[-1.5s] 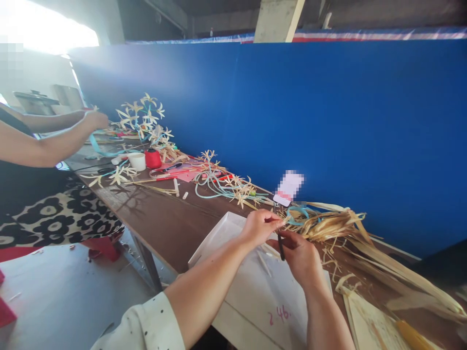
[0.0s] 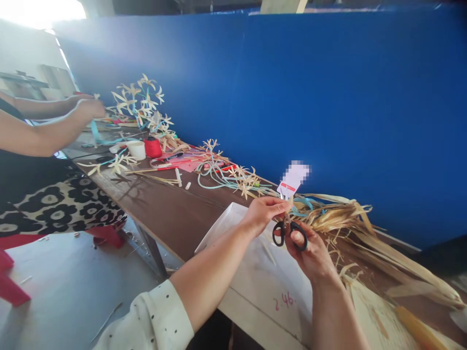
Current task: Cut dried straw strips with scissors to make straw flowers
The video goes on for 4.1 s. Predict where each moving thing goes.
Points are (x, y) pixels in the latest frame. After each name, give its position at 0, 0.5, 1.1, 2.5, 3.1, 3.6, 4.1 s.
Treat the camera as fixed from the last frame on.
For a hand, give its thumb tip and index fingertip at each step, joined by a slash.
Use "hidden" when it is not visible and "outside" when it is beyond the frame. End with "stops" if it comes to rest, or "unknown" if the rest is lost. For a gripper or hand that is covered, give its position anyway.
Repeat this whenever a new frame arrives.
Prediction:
black-handled scissors: (287, 226) (288, 224) (306, 231) (320, 240) hidden hidden hidden
short tan straw strip: (289, 204) (287, 205) (284, 202) (278, 218) (294, 222) (296, 223) (299, 225)
left hand: (291, 206)/(290, 207) (288, 203)/(289, 204) (286, 204)/(284, 205) (278, 219)/(276, 222) (297, 224)/(292, 226) (300, 224)/(297, 228) (302, 230)/(299, 228)
right hand: (292, 232)/(289, 232) (297, 230)/(289, 231) (307, 235)/(311, 235) (324, 247)/(324, 240) (298, 221)/(294, 220) (300, 222)/(298, 224) (305, 223)/(303, 224)

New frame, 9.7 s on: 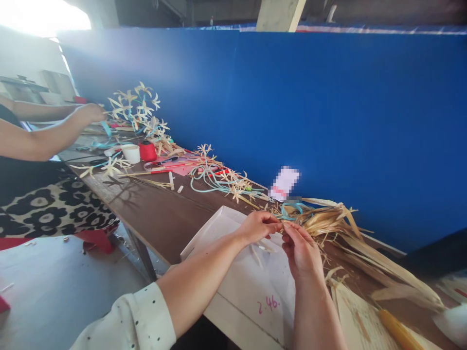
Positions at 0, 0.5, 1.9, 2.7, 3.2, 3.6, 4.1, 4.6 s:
right hand: (286, 225)/(286, 223) (294, 231)/(294, 221) (285, 225)/(283, 224) (287, 224)/(283, 225) (286, 225)/(284, 224) (285, 224)/(283, 221) (285, 223)/(284, 223) (281, 225)/(280, 224)

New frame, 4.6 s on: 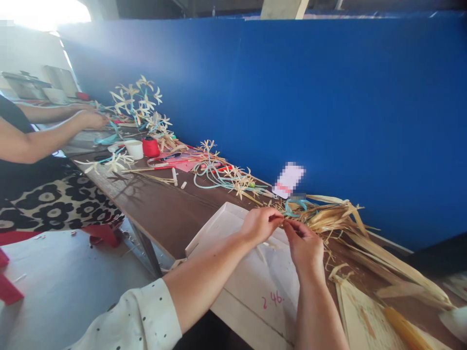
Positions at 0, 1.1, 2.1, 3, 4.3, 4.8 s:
short tan straw strip: (284, 220) (272, 205) (284, 217) (286, 220) (261, 191) (259, 200)
left hand: (283, 220)/(285, 219) (268, 207)/(269, 207) (287, 217)/(283, 220) (288, 219)/(285, 221) (259, 196)/(259, 200) (256, 200)/(257, 203)
right hand: (287, 222)/(285, 221) (303, 222)/(303, 221) (294, 224)/(293, 217) (294, 221)/(293, 219) (309, 223)/(310, 225) (304, 210)/(303, 212)

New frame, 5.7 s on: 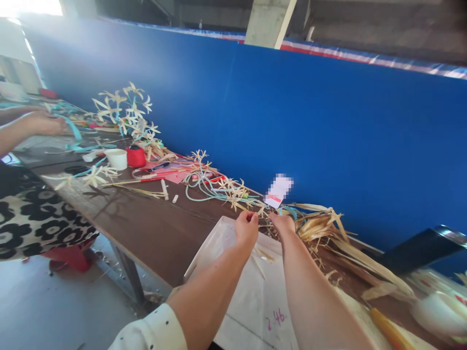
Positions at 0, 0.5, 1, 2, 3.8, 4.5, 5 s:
short tan straw strip: (260, 212) (260, 213) (261, 213) (269, 227) (276, 233) (274, 229) (270, 226)
long pale straw strip: hidden (284, 209) (296, 201) (270, 213) (271, 217) (270, 217) (304, 219)
left hand: (256, 214)/(255, 218) (256, 214)/(256, 218) (257, 214)/(257, 218) (269, 225)/(270, 228) (278, 231)/(274, 235) (273, 228)/(271, 235) (270, 228)/(268, 234)
right hand: (274, 209)/(274, 209) (284, 205)/(284, 207) (295, 200)/(294, 200) (277, 234)/(270, 226) (282, 237)/(277, 228) (280, 237)/(276, 228) (302, 235)/(304, 228)

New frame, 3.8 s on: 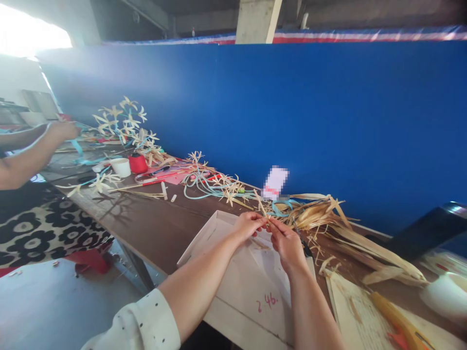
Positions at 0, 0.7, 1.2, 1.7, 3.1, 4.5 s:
long pale straw strip: (262, 206) (261, 206) (295, 206) (262, 206) hidden (289, 206)
right hand: (272, 223)/(269, 216) (271, 224)/(268, 216) (293, 221)/(297, 214) (269, 224)/(267, 218) unknown

